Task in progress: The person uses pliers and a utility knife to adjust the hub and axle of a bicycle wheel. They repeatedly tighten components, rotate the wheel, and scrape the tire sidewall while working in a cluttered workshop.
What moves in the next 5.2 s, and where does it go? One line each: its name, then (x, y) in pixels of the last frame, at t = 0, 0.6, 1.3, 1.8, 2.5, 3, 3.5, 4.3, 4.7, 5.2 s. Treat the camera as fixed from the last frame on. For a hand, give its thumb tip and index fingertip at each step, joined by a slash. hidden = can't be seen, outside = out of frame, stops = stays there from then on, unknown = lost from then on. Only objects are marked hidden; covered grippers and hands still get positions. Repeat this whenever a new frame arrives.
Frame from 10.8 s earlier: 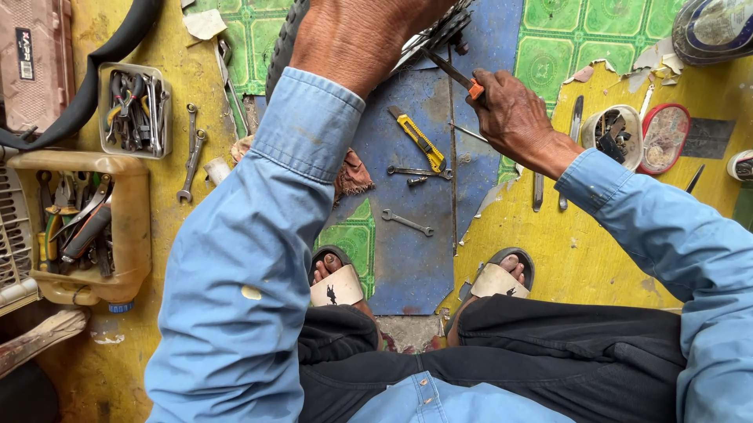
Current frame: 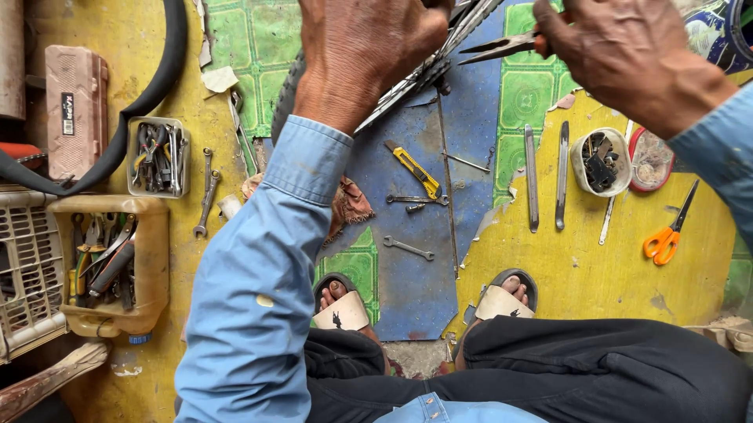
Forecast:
bicycle wheel with black tire: hidden (449, 39) outside outside (350, 16) (329, 42) (295, 53) (287, 56) (288, 79) (256, 80)
orange-handled needle-nose pliers: (524, 43) (497, 44) (495, 49) (500, 107) (603, 41) (491, 100) (418, 86) (426, 69) (479, 123) (438, 145)
right hand: (562, 28)/(554, 10) (510, 41)/(534, 18) (517, 51)/(524, 33) (510, 106)/(508, 104) (583, 68)/(592, 50) (495, 122)/(498, 110) (425, 108)/(435, 110) (424, 95)/(435, 106) (469, 132)/(479, 127) (442, 162)/(447, 143)

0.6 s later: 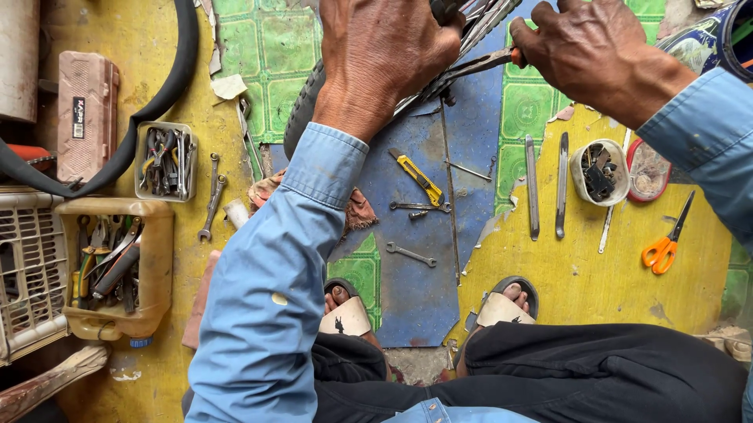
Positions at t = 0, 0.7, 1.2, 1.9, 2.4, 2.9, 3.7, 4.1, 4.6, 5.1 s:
bicycle wheel with black tire: (453, 53) (463, 10) (445, 13) (357, 29) (337, 54) (304, 63) (296, 66) (296, 88) (264, 89) (219, 116)
orange-handled needle-nose pliers: (500, 58) (497, 62) (501, 118) (601, 57) (492, 112) (422, 97) (430, 80) (480, 133) (440, 154) (437, 147)
left hand: (449, 11)/(427, 10) (431, 19)/outside (416, 19)/outside (297, 16)/outside (265, 115)/(216, 86) (230, 139)/(192, 118) (216, 136)/(184, 117) (229, 186)/(189, 155) (181, 163)/(153, 135) (165, 227)/(135, 211)
right hand: (512, 56)/(535, 34) (518, 65)/(524, 48) (510, 117)/(508, 116) (581, 82)/(590, 65) (497, 133)/(499, 121) (428, 118)/(438, 120) (427, 106)/(438, 116) (470, 142)/(480, 137) (444, 171)/(448, 153) (441, 169)/(444, 144)

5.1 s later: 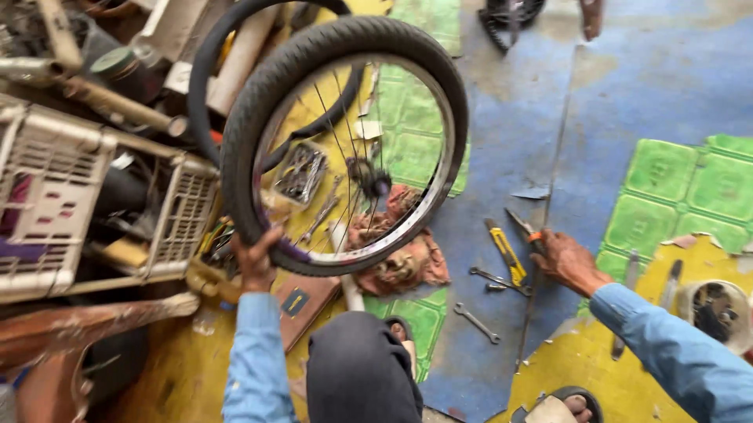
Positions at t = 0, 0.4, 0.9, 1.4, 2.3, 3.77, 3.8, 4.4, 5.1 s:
bicycle wheel with black tire: (349, 150) (330, 180) (336, 186) (344, 178) (344, 178) hidden hidden hidden hidden
left hand: (281, 225)/(265, 205) (272, 205)/(266, 209) (294, 209)/(264, 207) (335, 284)/(274, 267) outside outside outside outside outside
right hand: (527, 254)/(537, 232) (507, 252)/(524, 226) (605, 217)/(624, 237) outside unknown

